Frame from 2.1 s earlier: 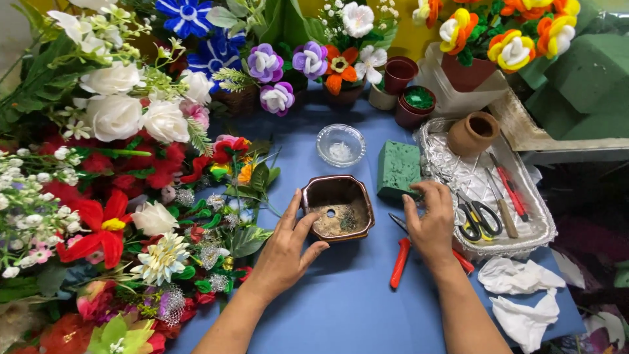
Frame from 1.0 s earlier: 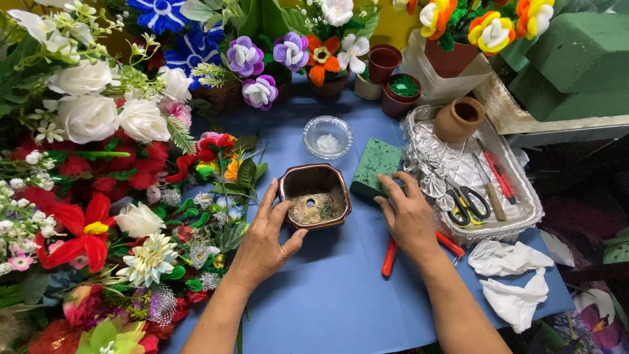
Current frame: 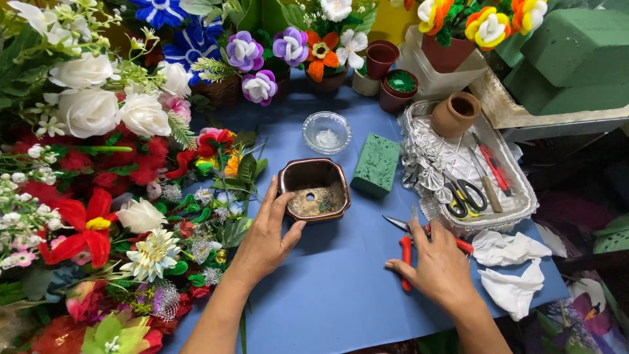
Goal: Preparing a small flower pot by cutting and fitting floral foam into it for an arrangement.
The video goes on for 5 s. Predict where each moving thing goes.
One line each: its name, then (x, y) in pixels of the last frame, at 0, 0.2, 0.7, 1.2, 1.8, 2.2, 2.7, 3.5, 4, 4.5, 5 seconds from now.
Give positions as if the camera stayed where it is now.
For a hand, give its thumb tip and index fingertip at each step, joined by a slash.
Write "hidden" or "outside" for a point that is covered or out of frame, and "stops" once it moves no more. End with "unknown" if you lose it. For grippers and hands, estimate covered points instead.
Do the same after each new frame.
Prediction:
red-handled pliers: (409, 235) (409, 244) (402, 250) (467, 219) (464, 186) (477, 171) (477, 171) (491, 164) (503, 161) (488, 165) (488, 166)
right hand: (386, 262)/(413, 222) (395, 259)/(416, 224) (392, 258)/(403, 229) (452, 209)/(463, 185) (455, 174)/(472, 156) (387, 194)/(389, 139) (372, 193)/(380, 151) (506, 175)/(502, 175) (534, 143)/(538, 155) (507, 160)/(516, 157) (505, 165)/(512, 155)

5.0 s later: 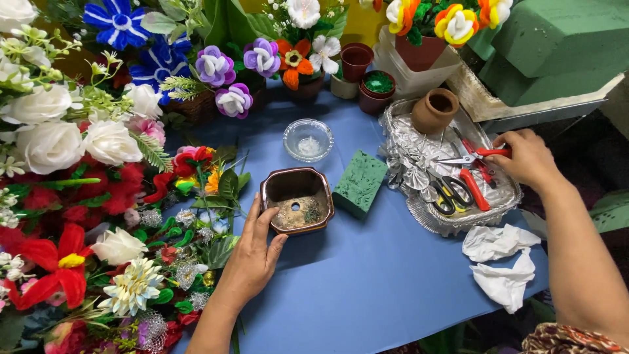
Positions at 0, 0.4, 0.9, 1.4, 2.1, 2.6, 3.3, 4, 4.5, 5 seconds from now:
brown glazed square pot: (297, 201) (297, 201) (297, 200) (286, 196) (285, 196) (285, 196) (285, 196) (283, 193) (271, 192) (273, 195)
green floral foam block: (360, 183) (360, 183) (360, 183) (360, 183) (360, 183) (359, 182) (369, 195) (361, 198) stops
small red-handled knife: (482, 167) (482, 167) (479, 171) (490, 188) (559, 217) (434, 223) (395, 201) (386, 186) (363, 169) (370, 173)
left hand: (283, 237)/(279, 209) (283, 237)/(279, 210) (293, 242)/(275, 211) (290, 239)/(260, 198) (357, 264)/(358, 231) (376, 220)/(342, 181) (376, 233)/(350, 187) (328, 211)/(330, 194) (315, 209)/(305, 190) (236, 221)/(239, 215)
right hand: (488, 159)/(495, 147) (492, 179)/(501, 180) (485, 179)/(499, 172) (506, 190)/(514, 185) (603, 207)/(591, 189) (437, 204)/(431, 196) (400, 204)/(393, 207) (391, 189)/(388, 190) (376, 175)/(371, 175) (388, 177)/(383, 176)

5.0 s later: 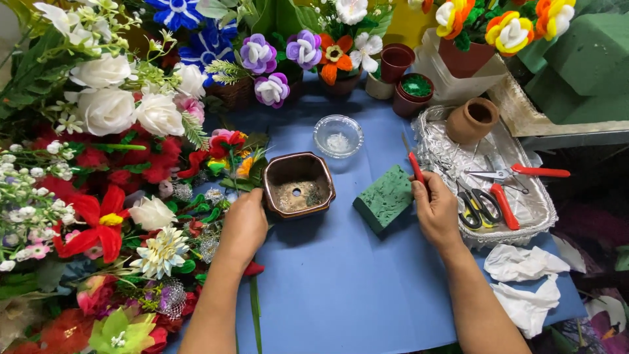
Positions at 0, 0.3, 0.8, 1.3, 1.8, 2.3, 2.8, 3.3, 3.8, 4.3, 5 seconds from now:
brown glazed square pot: (298, 185) (298, 185) (298, 185) (298, 185) (298, 185) (298, 180) (283, 178) stops
green floral foam block: (383, 200) (383, 200) (383, 200) (383, 200) (383, 200) (383, 200) (382, 201) (380, 201) (377, 203) (376, 203) (369, 196)
small red-handled knife: (414, 163) (410, 169) (416, 168) (417, 168) (417, 167) (426, 165) (419, 165) (417, 168) (413, 169) (402, 169) (399, 173)
yellow-orange artificial flower with leaves: (246, 168) (246, 170) (229, 150) (215, 168) (228, 169) stops
left hand: (259, 206)/(262, 200) (263, 206)/(263, 196) (230, 188)/(230, 182) (212, 203)/(212, 198) (240, 197)/(230, 174) (307, 225)/(305, 207) (339, 224)/(331, 188) (381, 246)/(346, 190) (378, 246)/(360, 195) (369, 234)/(363, 200) (345, 216)/(351, 191)
right hand: (416, 181)/(410, 179) (410, 184)/(407, 182) (418, 183)/(412, 182) (419, 183)/(414, 181) (419, 182)/(416, 180) (426, 179)/(423, 179) (416, 182)/(411, 182) (416, 183)/(409, 184) (413, 183)/(402, 182) (408, 187)/(396, 187) (408, 191)/(395, 193)

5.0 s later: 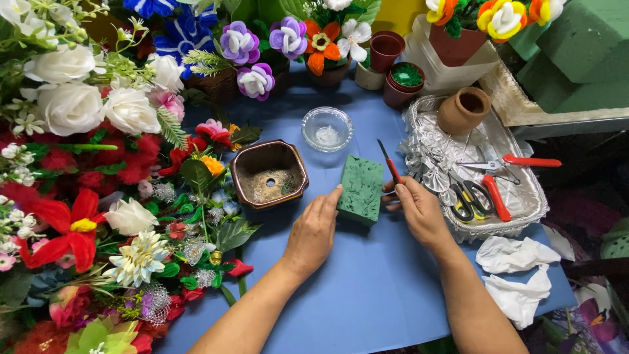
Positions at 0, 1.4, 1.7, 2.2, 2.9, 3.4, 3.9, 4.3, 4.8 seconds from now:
small red-handled knife: (390, 166) (381, 218) (384, 219) (386, 219) (385, 220) stops
left hand: (335, 212)/(340, 187) (343, 222)/(348, 184) (343, 222)/(348, 185) (344, 222)/(354, 186) stops
right hand: (399, 184)/(386, 186) (398, 225)/(391, 223) (401, 226)/(395, 224) (401, 226)/(395, 225) (400, 229)/(395, 226) (399, 233)/(393, 226) (397, 236)/(392, 228) (393, 237)/(395, 232) (396, 233)/(402, 234)

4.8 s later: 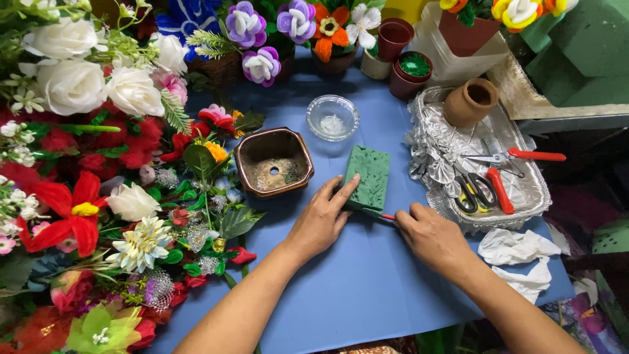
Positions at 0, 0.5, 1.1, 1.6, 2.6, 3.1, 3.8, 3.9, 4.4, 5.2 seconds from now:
small red-handled knife: (386, 216) (386, 218) (384, 220) (388, 218) (370, 233) (416, 239) (411, 176) (401, 162) (399, 171) (406, 172)
thin green foam slice: hidden hidden (370, 222) (370, 219) (372, 245) (398, 248) hidden hidden hidden hidden
left hand: (348, 215)/(359, 177) (349, 216)/(361, 178) (350, 217)/(359, 177) (349, 216)/(360, 177) (342, 211)/(345, 170) (341, 211)/(344, 171) (354, 215)/(349, 169) (357, 216)/(349, 168) (362, 228)/(350, 173) (346, 196)/(333, 166)
right hand: (399, 225)/(405, 226) (411, 226)/(403, 226) (412, 226)/(405, 222) (417, 224)/(406, 220) (369, 261)/(374, 224) (412, 246)/(410, 249) (406, 183)/(402, 166) (391, 171)/(394, 151) (387, 177)/(385, 163) (390, 179)/(391, 159)

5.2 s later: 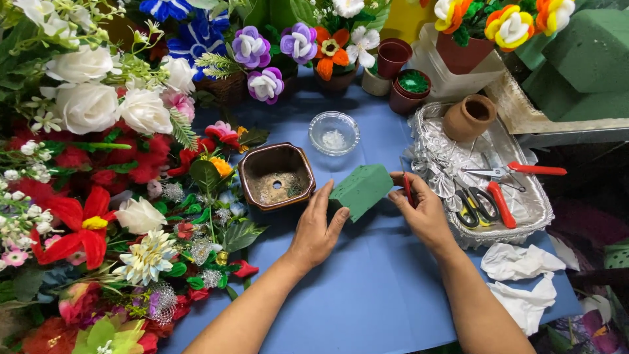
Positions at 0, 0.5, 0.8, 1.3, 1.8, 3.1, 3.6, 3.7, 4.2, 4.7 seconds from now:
small red-handled knife: (407, 186) (403, 183) (408, 170) (391, 181) (385, 192) (379, 197) (378, 198) (378, 198) (379, 200) (377, 203)
left hand: (348, 209)/(334, 180) (359, 221)/(332, 178) stops
right hand: (391, 192)/(392, 173) (390, 194)/(394, 173) (407, 184)/(397, 175) (394, 198)/(392, 186) (399, 207)/(395, 194) (389, 214)/(392, 206) (388, 215)/(392, 206) (388, 215)/(391, 206) (387, 216)/(391, 209) (383, 218)/(387, 212)

